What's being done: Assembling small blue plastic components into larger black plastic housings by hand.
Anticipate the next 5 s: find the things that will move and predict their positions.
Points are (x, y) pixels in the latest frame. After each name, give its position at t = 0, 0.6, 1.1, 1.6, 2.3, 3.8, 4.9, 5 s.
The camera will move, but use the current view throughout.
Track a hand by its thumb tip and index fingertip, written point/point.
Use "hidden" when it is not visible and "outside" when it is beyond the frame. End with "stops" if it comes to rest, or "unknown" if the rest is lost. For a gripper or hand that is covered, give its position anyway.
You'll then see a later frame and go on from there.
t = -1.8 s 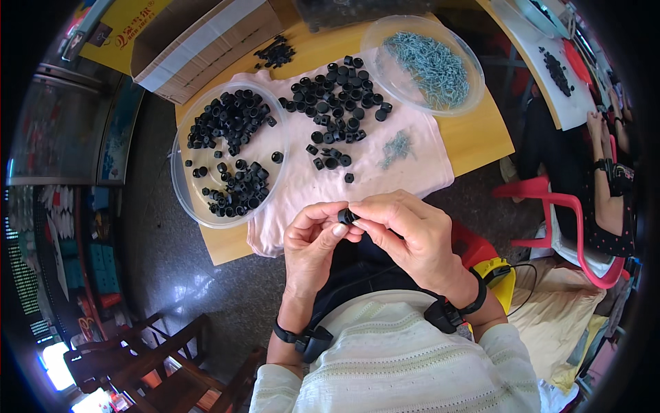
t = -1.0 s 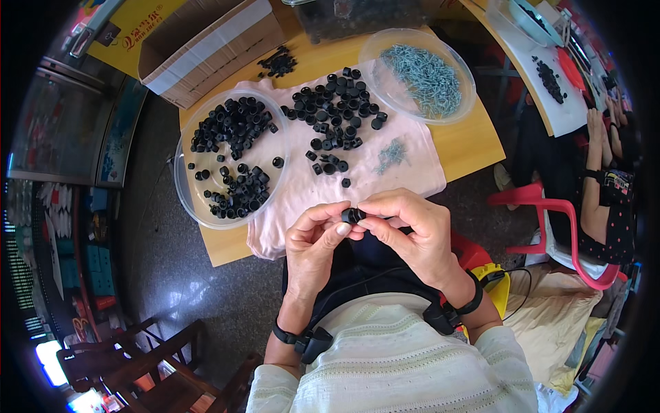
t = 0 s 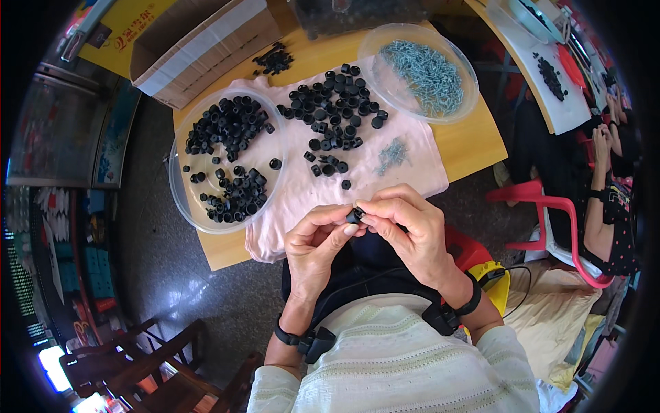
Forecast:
black plastic housing assembly: (356, 215) (354, 209) (360, 211) (362, 202) (419, 54) hidden hidden hidden
small black plastic cap: (345, 185) (345, 185) (345, 185) (345, 185) (345, 185) (370, 205) (399, 186) (399, 184)
left hand: (352, 229)/(348, 209) (353, 224)/(345, 208) (358, 224)/(353, 211) (357, 216)/(351, 201) (332, 208)/(327, 191) (362, 213)/(362, 200) (360, 183)/(359, 177) (354, 180)/(353, 175)
right hand: (371, 220)/(365, 204) (369, 223)/(365, 198) (371, 220)/(368, 200) (373, 210)/(372, 191) (411, 69)/(418, 48) (379, 205)/(365, 201) (405, 196)/(408, 186) (405, 194)/(406, 183)

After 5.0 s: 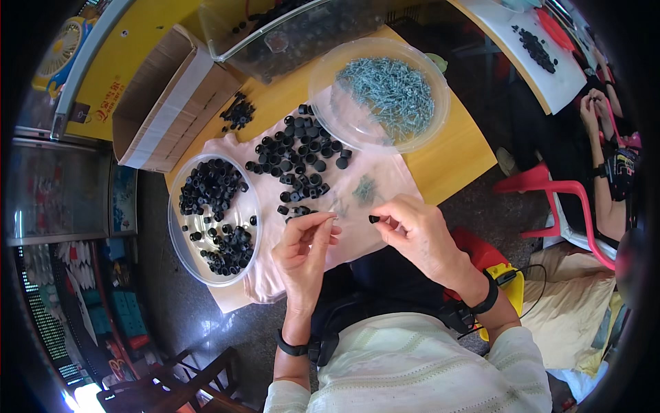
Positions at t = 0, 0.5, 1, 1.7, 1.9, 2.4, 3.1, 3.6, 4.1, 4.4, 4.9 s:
small black plastic cap: (373, 219) (337, 251) (309, 276) (321, 275) (334, 249) (367, 149) (316, 294) (329, 285) (319, 279) (306, 280) (304, 281)
small metal spring: (336, 217) (325, 257) (304, 280) hidden hidden hidden (313, 302) (321, 289) (312, 283) (297, 283) hidden
round black plastic housing: (291, 221) (291, 221) (291, 221) (291, 221) (291, 221) (295, 240) (303, 271) (314, 285) (303, 288) (289, 288) (290, 285)
left hand: (327, 225)/(325, 219) (315, 265)/(313, 253) (307, 289)/(293, 282) (314, 285)/(307, 279) (322, 261)/(309, 245) (304, 228)/(295, 214) (307, 280)/(296, 263) (318, 293)/(305, 274) (308, 297)/(297, 280) (289, 296)/(284, 277) (292, 291)/(286, 271)
right hand: (382, 228)/(381, 217) (348, 255)/(335, 242) (322, 277)/(311, 263) (329, 279)/(320, 266) (343, 256)/(335, 244) (384, 158)/(371, 139) (329, 301)/(314, 287) (340, 292)/(325, 274) (330, 284)/(317, 267) (317, 287)/(306, 270) (313, 290)/(298, 274)

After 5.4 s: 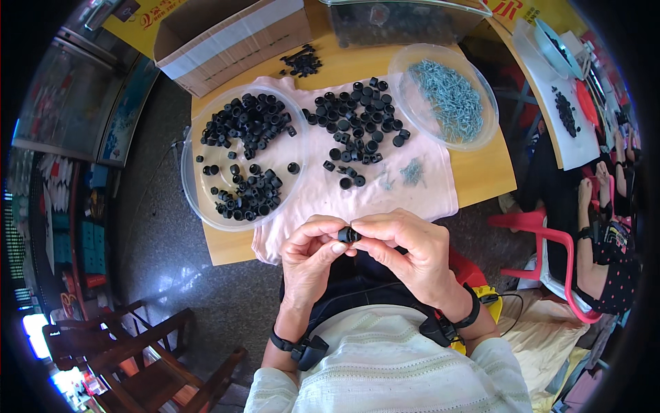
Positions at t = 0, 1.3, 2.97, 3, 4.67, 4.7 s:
small black plastic cap: (355, 235) (363, 225) (412, 130) (422, 100) hidden hidden
round black plastic housing: (345, 235) (359, 225) (409, 129) (419, 98) hidden hidden
left hand: (340, 245)/(337, 225) (352, 236)/(350, 216) (347, 219)/(342, 200) (343, 216)/(339, 198) (373, 179)/(371, 173) (374, 178)/(372, 173)
right hand: (360, 248)/(361, 227) (369, 235)/(368, 213) (407, 156)/(409, 131) (421, 119)/(423, 95) (408, 217)/(413, 209) (408, 217)/(413, 210)

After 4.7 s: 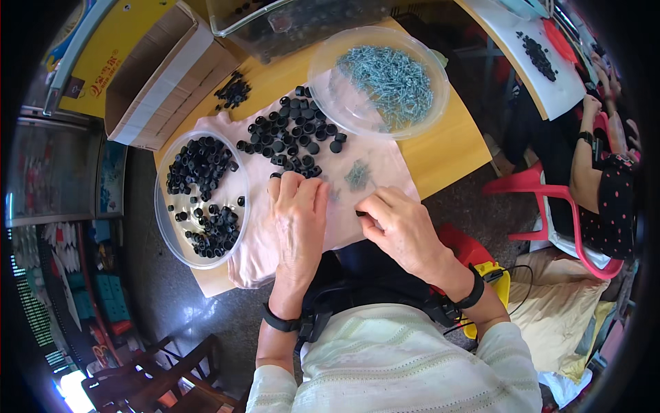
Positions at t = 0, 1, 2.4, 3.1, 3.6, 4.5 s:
small black plastic cap: (360, 213) (363, 196) (357, 213) (368, 216) (359, 225) (361, 233)
small metal spring: hidden hidden (341, 210) (356, 225) (356, 231) (355, 241)
left hand: (323, 189)/(319, 185) (334, 193)/(334, 185) (334, 213)/(333, 204) (350, 237)/(347, 223) (345, 241)/(346, 232) (344, 249)/(349, 239)
right hand: (368, 220)/(369, 213) (368, 205)/(362, 192) (363, 221)/(364, 213) (382, 215)/(365, 207) (372, 228)/(359, 218) (371, 238)/(360, 226)

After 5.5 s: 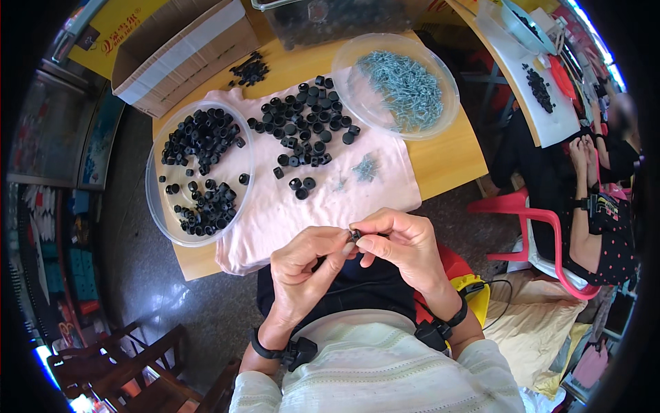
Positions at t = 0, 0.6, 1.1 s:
small black plastic cap: (355, 235) (356, 210) (355, 210)
left hand: (343, 251)/(348, 238) (308, 197)/(303, 181) (304, 203)/(296, 188)
right hand: (363, 243)/(353, 228) (361, 218)/(356, 207) (361, 218)/(355, 207)

